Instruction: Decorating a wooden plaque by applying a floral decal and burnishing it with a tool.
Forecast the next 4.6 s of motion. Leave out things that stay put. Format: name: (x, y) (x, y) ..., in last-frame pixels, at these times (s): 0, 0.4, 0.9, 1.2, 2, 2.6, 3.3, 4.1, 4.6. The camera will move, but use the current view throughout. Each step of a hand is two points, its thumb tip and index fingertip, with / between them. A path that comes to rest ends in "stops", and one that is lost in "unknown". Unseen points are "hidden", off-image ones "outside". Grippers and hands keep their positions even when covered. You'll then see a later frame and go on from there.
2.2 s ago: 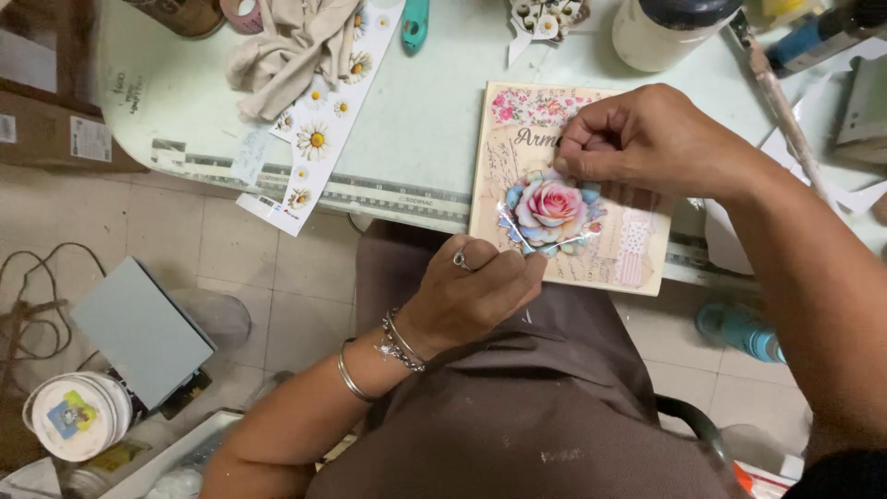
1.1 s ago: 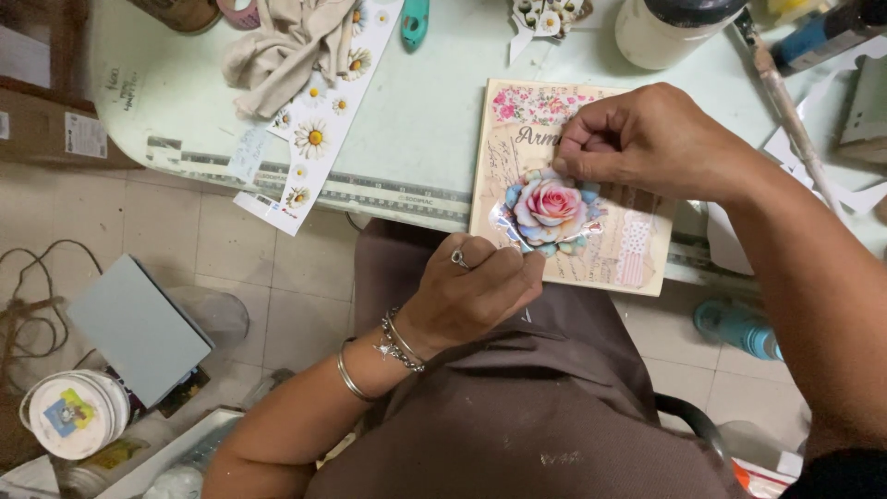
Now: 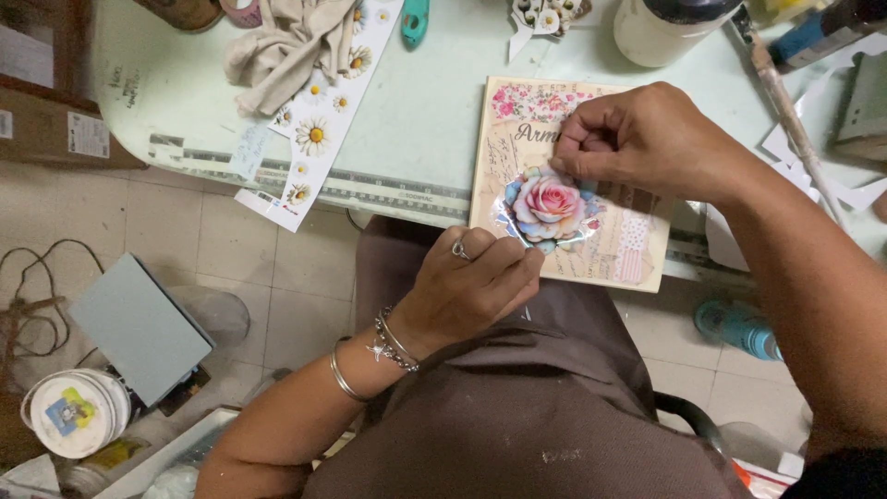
left hand: (538, 264)/(536, 255) (534, 262)/(533, 258) (535, 260)/(534, 258) (536, 262)/(534, 260) (505, 273)/(469, 209) (503, 269)/(473, 217) (497, 274)/(475, 218) (512, 271)/(489, 218) (556, 295)/(564, 245)
right hand: (560, 170)/(565, 171) (557, 170)/(565, 171) (557, 170)/(565, 173) (566, 155)/(583, 141) (564, 306)/(569, 227) (503, 292)/(528, 191) (490, 289)/(524, 181) (567, 351)/(595, 257) outside

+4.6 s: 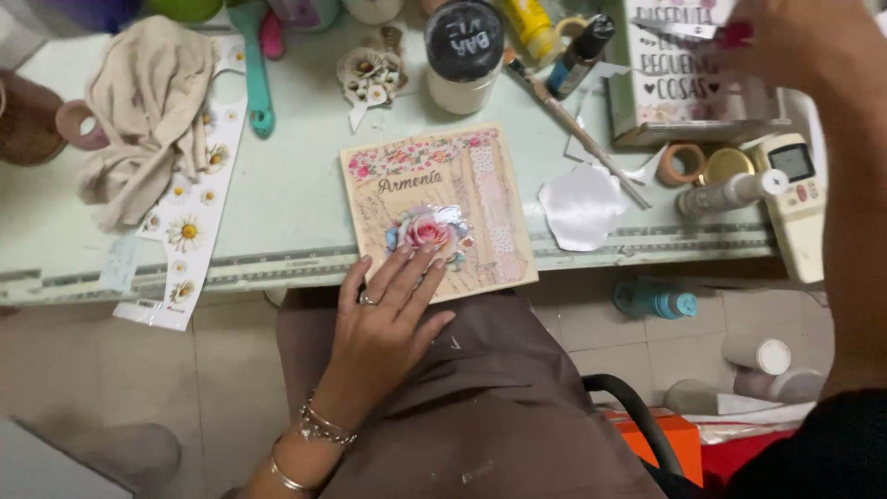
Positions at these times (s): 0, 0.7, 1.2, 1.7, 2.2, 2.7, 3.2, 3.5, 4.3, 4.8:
pink-handled scissors: (721, 33) (519, 266) (594, 225) (466, 222) (420, 213) (409, 219) (389, 230) (380, 240) (429, 244) (466, 263)
left hand: (451, 309)/(442, 264) (419, 316)/(364, 264) (427, 311)/(349, 234) (427, 314)/(350, 239) (424, 312)/(351, 242) (421, 316)/(349, 245) (420, 317)/(348, 246) (416, 317)/(352, 248) (423, 315)/(353, 249) (426, 312)/(354, 249)
right hand: (715, 58)/(736, 44) (533, 302)/(516, 253) (592, 226)/(575, 220) (484, 248)/(497, 207) (427, 240)/(466, 210) (419, 246)/(467, 223) (400, 244)/(445, 220) (396, 253)/(438, 228) (432, 253)/(482, 230) (460, 255)/(510, 246)

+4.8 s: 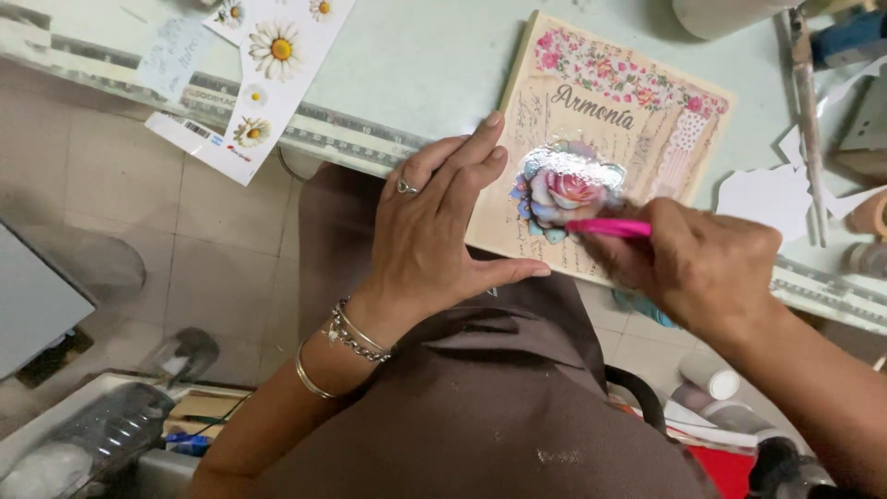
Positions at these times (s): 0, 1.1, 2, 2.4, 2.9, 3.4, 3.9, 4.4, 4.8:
square decorated wooden plaque: (601, 152) (601, 152) (601, 152) (584, 192) (542, 153) (579, 163) stops
pink rose decal: (567, 189) (567, 189) (567, 189) (551, 229) (536, 196) (584, 214) stops
pink-handled scissors: (608, 227) (632, 195) (645, 195) (660, 238) (705, 242) (621, 248) (633, 153) (612, 163) (586, 188)
left hand: (552, 271)/(503, 163) (557, 264)/(507, 161) (556, 275)/(508, 163) (536, 310)/(468, 201) (503, 274)/(495, 233) (545, 339)/(548, 319) (525, 165)/(528, 86) stops
right hand: (591, 211)/(648, 222) (600, 215)/(669, 215) (626, 198)/(683, 190) (643, 246)/(684, 242) (675, 247)/(716, 233) (608, 261)/(660, 258) (618, 163)/(680, 161) (594, 173)/(663, 175) (558, 203)/(619, 194)

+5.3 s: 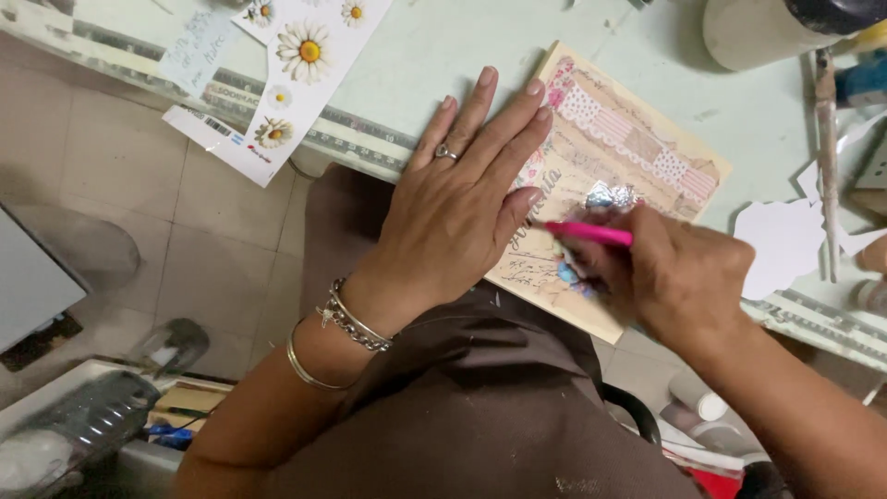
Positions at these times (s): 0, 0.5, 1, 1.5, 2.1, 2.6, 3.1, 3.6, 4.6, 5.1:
pink-handled scissors: (588, 233) (575, 249) (595, 279) (651, 258) (637, 290) (664, 246) (594, 265) (600, 216) (594, 232) (595, 292)
right hand: (563, 237)/(633, 235) (566, 248)/(621, 242) (582, 268)/(645, 273) (612, 275)/(669, 266) (607, 289)/(667, 295) (630, 255)/(701, 264) (587, 251)/(641, 255) (585, 225)/(648, 230) (573, 224)/(644, 249) (592, 268)/(638, 289)

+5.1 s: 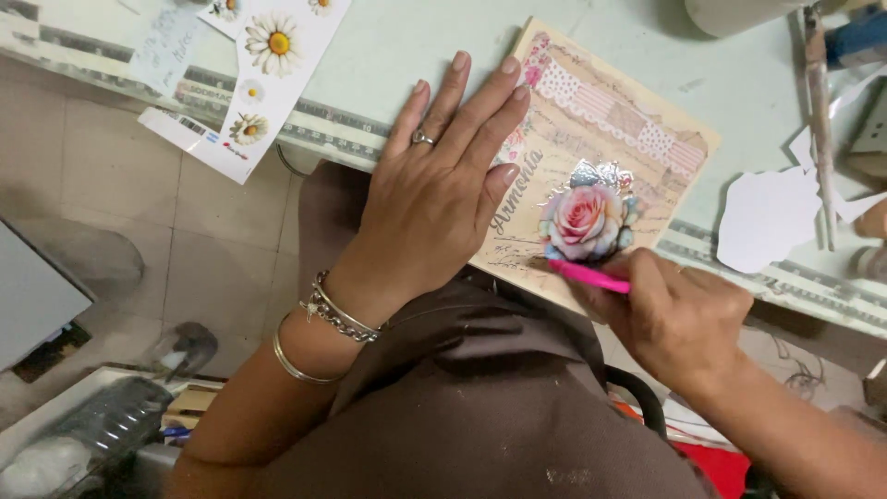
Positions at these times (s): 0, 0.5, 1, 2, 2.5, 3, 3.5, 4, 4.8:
pink-handled scissors: (588, 274) (631, 262) (663, 222) (588, 215) (621, 146) (624, 162) (615, 255) (684, 262) (628, 224)
left hand: (509, 164)/(526, 88) (515, 165)/(532, 90) (513, 166)/(530, 91) (509, 165)/(526, 88) (505, 164)/(524, 88) (506, 165)/(526, 87) (519, 164)/(528, 83) (547, 180)/(533, 86) (538, 179)/(529, 79)
right hand: (583, 250)/(631, 269) (601, 270)/(659, 272) (627, 237)/(689, 244) (570, 207)/(643, 203) (603, 156)/(673, 158) (603, 168)/(676, 177) (593, 260)/(658, 263) (679, 285)/(689, 226) (591, 252)/(623, 183)

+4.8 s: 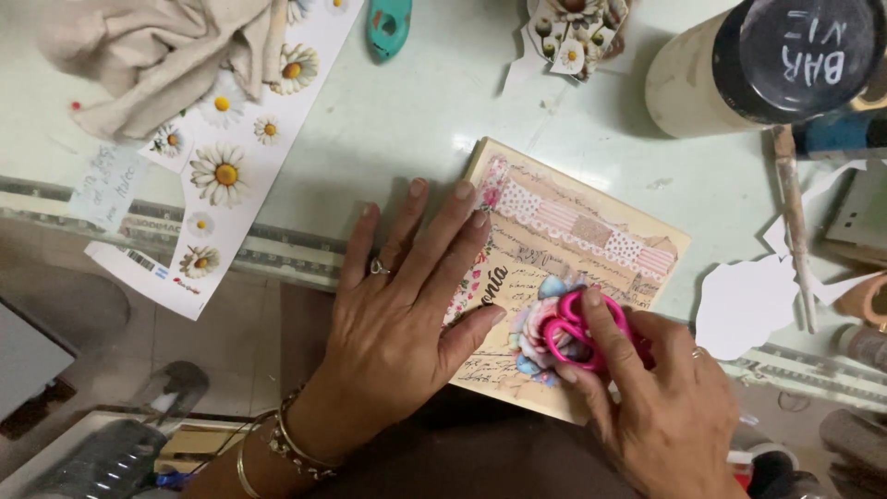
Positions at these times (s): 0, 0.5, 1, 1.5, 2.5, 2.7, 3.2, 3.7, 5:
pink-handled scissors: (599, 341) (589, 323) (584, 320) (581, 305) (560, 362) (553, 343) (560, 370) (596, 375) (615, 336)
left hand: (501, 308)/(485, 216) (502, 300)/(487, 215) (502, 303)/(502, 225) (500, 300)/(504, 223) (488, 292)/(503, 226) stops
right hand: (562, 366)/(592, 298) (557, 345)/(582, 277) (553, 343)/(580, 275) (552, 333)/(577, 265) (527, 378)/(554, 310) (521, 368)/(547, 301) (531, 389)/(555, 323) (562, 390)/(592, 326) (580, 357)/(613, 294)

